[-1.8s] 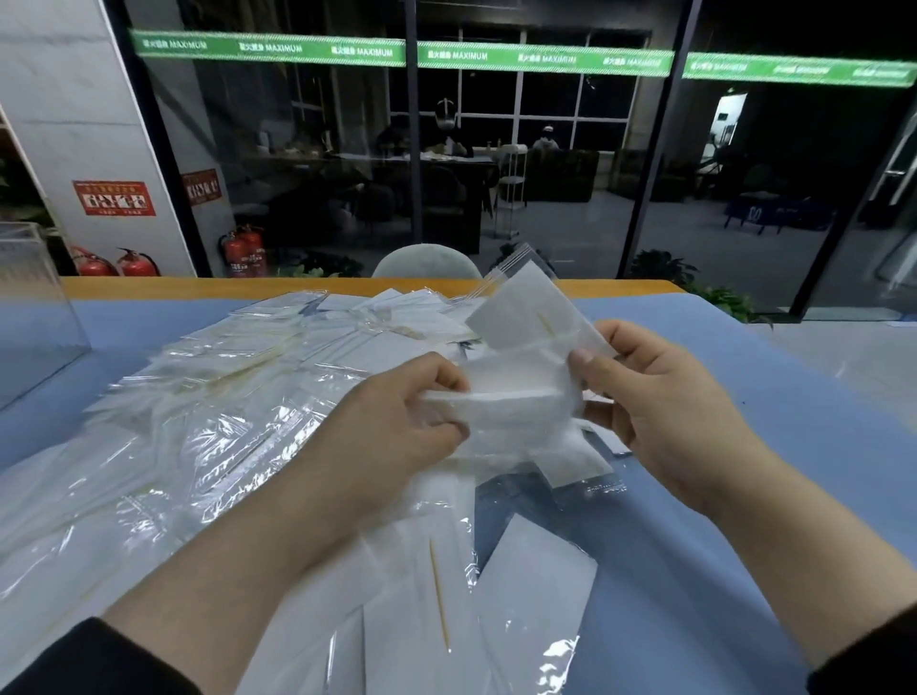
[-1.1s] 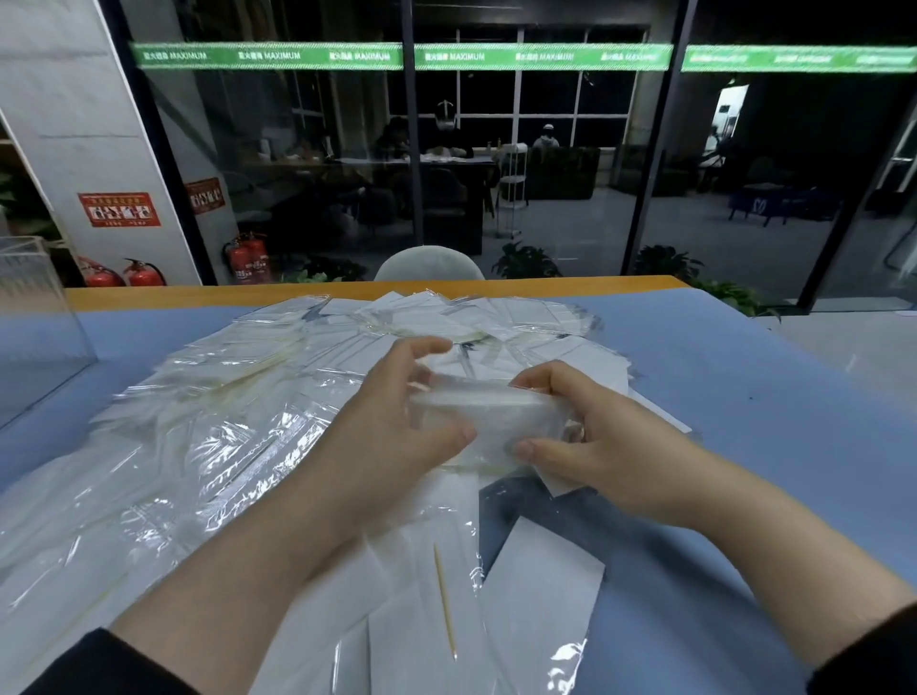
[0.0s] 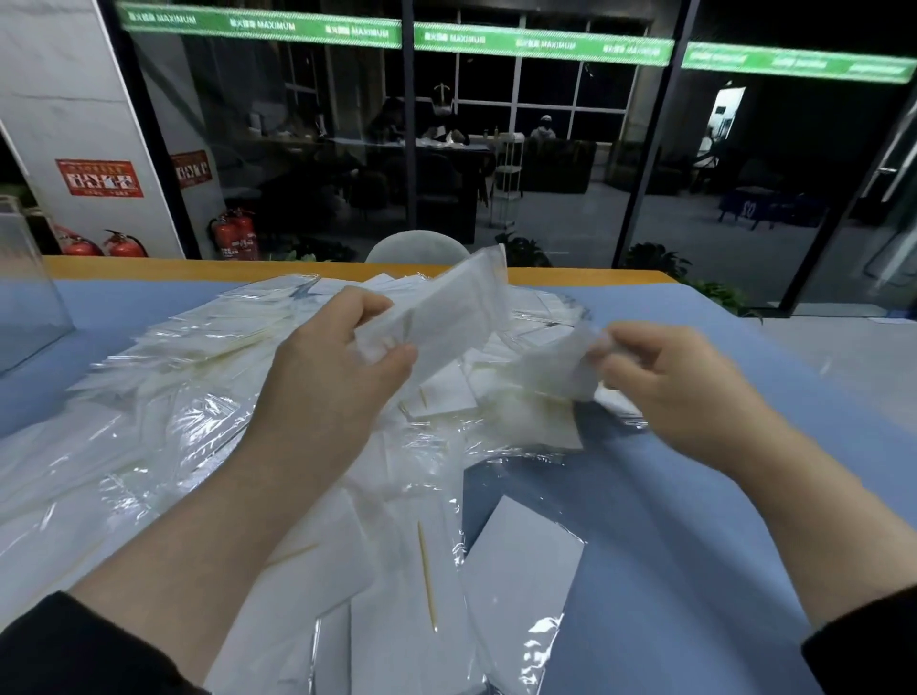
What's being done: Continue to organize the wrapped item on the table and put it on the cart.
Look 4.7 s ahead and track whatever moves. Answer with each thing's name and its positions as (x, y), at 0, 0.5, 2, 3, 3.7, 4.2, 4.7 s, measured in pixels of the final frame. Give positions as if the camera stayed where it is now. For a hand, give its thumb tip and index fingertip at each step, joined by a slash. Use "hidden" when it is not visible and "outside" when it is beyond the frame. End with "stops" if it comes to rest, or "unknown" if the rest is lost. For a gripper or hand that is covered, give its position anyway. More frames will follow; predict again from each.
stack of wrapped napkin packets: (434, 318) (492, 361) (493, 429) (447, 331) (426, 307) (498, 388) (512, 425)
clear-wrapped white napkin packet: (545, 365) (628, 321) hidden hidden hidden hidden hidden
small bunch of wrapped napkin packets: hidden hidden (566, 343) (569, 355) (592, 277) (578, 361) hidden
left hand: (408, 339)/(404, 318) (464, 388)/(456, 351) (487, 430)/(486, 370) (422, 363)/(423, 328) (406, 336)/(398, 307) (464, 397)/(474, 357) (486, 437)/(495, 355)
right hand: (601, 358)/(595, 382) (654, 305)/(625, 315) (512, 447)/(501, 395) (556, 390)/(570, 323) (636, 291)/(642, 303) (604, 355)/(586, 365) (529, 423)/(518, 370)

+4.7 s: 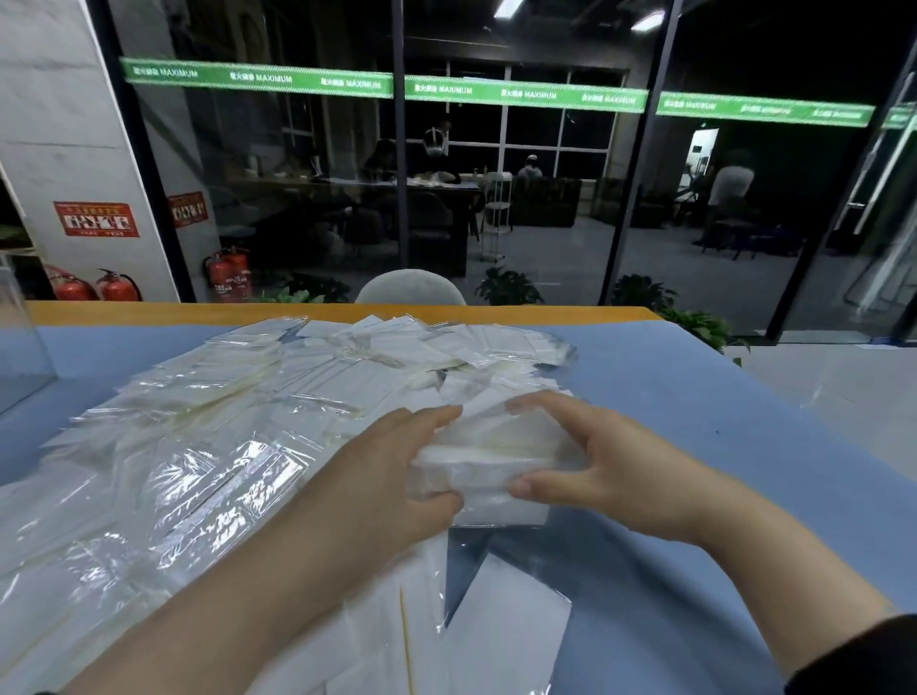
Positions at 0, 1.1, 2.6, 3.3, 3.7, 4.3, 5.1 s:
stack of wrapped napkin packets: (494, 480) (733, 596) (777, 635) (784, 662) (810, 640) hidden outside
left hand: (468, 492)/(476, 408) (726, 490)/(705, 543) (704, 512)/(719, 543) (730, 513)/(715, 582) (750, 638)/(787, 588) outside outside
right hand: (511, 479)/(499, 423) (722, 638)/(719, 512) (783, 649)/(833, 504) (803, 669)/(805, 580) (868, 673)/(844, 610) unknown

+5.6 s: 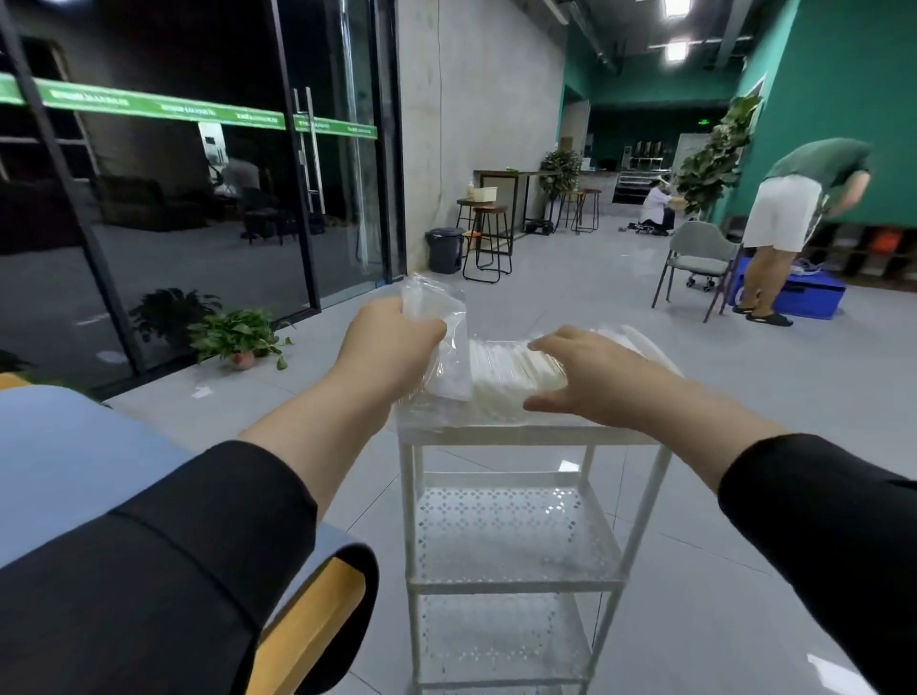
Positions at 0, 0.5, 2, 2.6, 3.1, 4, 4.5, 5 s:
stack of wrapped napkin packets: (437, 341) (447, 310) (566, 306) (541, 302) (509, 342) (536, 368) (512, 378) (501, 378)
left hand: (428, 336)/(422, 337) (446, 299)/(441, 300) (517, 379)/(539, 382) (489, 376)/(501, 385) (487, 354)/(494, 348) (492, 338)/(493, 327) stops
right hand: (522, 402)/(529, 343) (466, 350)/(489, 275) (579, 315)/(570, 318) (552, 314)/(554, 326) (508, 358)/(519, 331) (534, 385)/(534, 333) (521, 396)/(531, 373) (548, 367)/(540, 351)

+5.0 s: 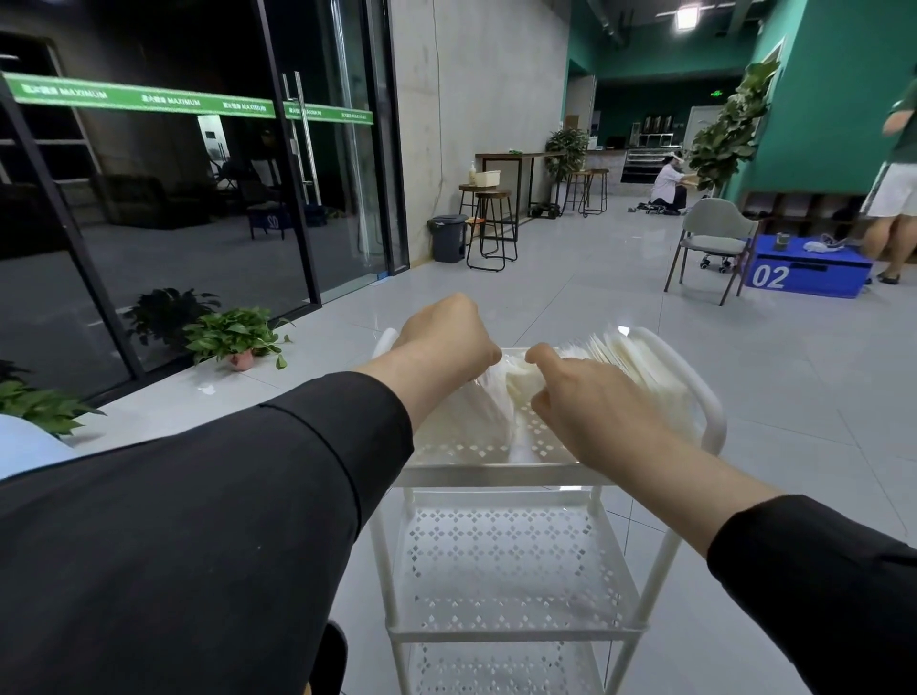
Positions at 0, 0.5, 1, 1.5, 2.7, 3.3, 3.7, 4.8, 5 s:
left hand: (483, 351)/(481, 332) (497, 347)/(491, 332) (527, 340)/(512, 345) (586, 347)/(552, 323) (671, 415)/(629, 336) (517, 308)/(479, 294) (497, 315)/(469, 298) outside unknown
right hand: (548, 388)/(538, 367) (571, 365)/(553, 361) (578, 352)/(569, 349) (674, 335)/(664, 383) (650, 344)/(661, 323) (646, 336)/(663, 313) (532, 399)/(520, 342) outside unknown

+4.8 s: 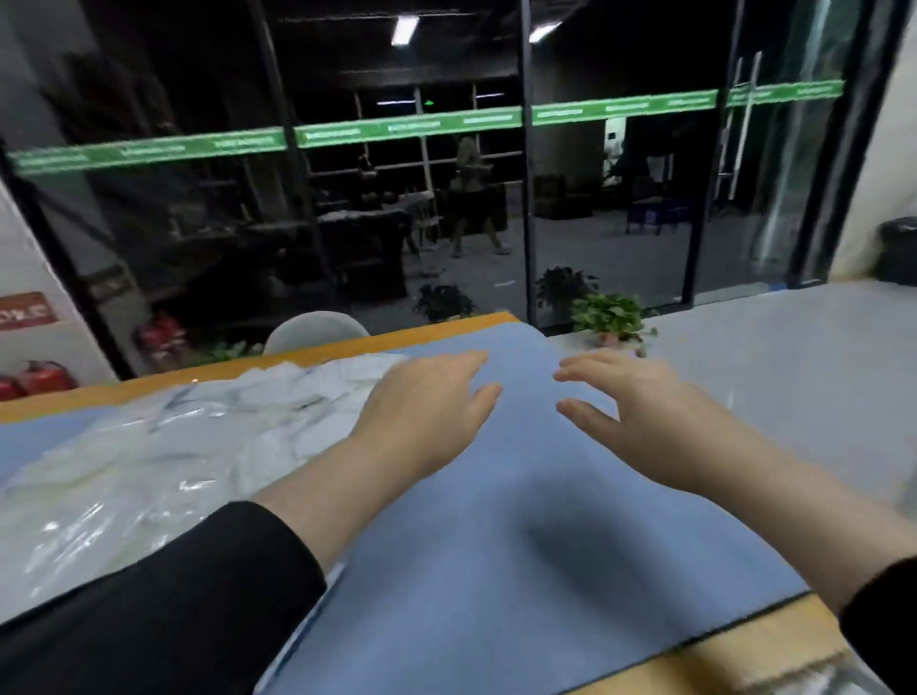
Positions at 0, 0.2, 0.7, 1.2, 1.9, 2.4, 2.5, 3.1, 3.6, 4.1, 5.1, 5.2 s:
stack of wrapped napkin packets: hidden hidden (304, 440) (304, 440) (267, 441) (263, 435) (254, 436) (237, 433) (211, 411) (169, 427) (194, 431) (192, 432)
small bunch of wrapped napkin packets: hidden (404, 442) (404, 442) (404, 442) (403, 448) (402, 452) (408, 456) (307, 403) hidden hidden hidden hidden
flat wrapped white napkin packet: hidden (280, 611) (280, 611) (280, 611) (280, 611) (280, 611) (280, 611) (280, 611) (280, 611) (280, 611) (287, 629) (295, 573)
left hand: (495, 379)/(486, 350) (297, 422)/(296, 397) (254, 449)/(257, 426) (261, 444)/(266, 419) (233, 422)/(237, 419) (257, 441)/(259, 442) (251, 437)/(249, 443) (223, 422)/(240, 429) (183, 405)/(199, 406) (139, 424)/(158, 420) (166, 432)/(184, 438) (167, 433)/(182, 441)
right hand: (561, 398)/(549, 371) (383, 424)/(385, 400) (308, 465)/(351, 404) (336, 450)/(361, 406) (293, 425)/(283, 400) (408, 457)/(416, 420) (408, 460)/(424, 419) (342, 389)/(325, 391) (268, 523)/(299, 509) (262, 590)/(279, 576) (283, 563)/(296, 564) (300, 510)/(309, 515)

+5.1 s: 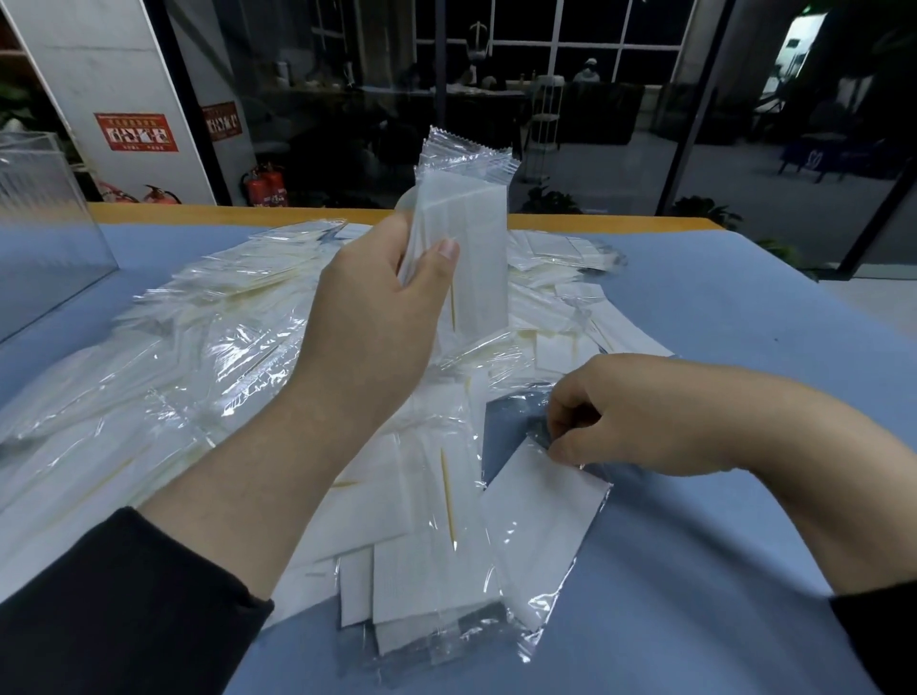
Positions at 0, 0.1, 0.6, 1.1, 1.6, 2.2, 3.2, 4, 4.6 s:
stack of wrapped napkin packets: (461, 246) (460, 248) (463, 266) (428, 203) (400, 280) (306, 195) (419, 257) (381, 298) (469, 336)
flat wrapped white napkin packet: (545, 527) (553, 463) (553, 321) (441, 182) hidden hidden hidden hidden hidden
bunch of wrapped napkin and toothpick packets: (433, 516) (433, 516) (433, 516) (433, 516) (433, 516) (404, 379) (577, 277) (616, 267) (530, 320)
left hand: (445, 233)/(461, 250) (445, 235)/(464, 252) (446, 236)/(455, 276) (400, 192)/(409, 191) (361, 320)/(354, 319) (289, 232)/(294, 220) (415, 228)/(450, 244) (378, 227)/(383, 224) (499, 265)/(507, 279)
right hand: (547, 448)/(561, 454) (569, 388)/(583, 398) (578, 257)/(576, 244) (566, 254)/(581, 216) (495, 488)/(374, 453) (479, 357)/(451, 387) (616, 260)/(591, 251) (644, 241)/(632, 243) (535, 277)/(527, 277)

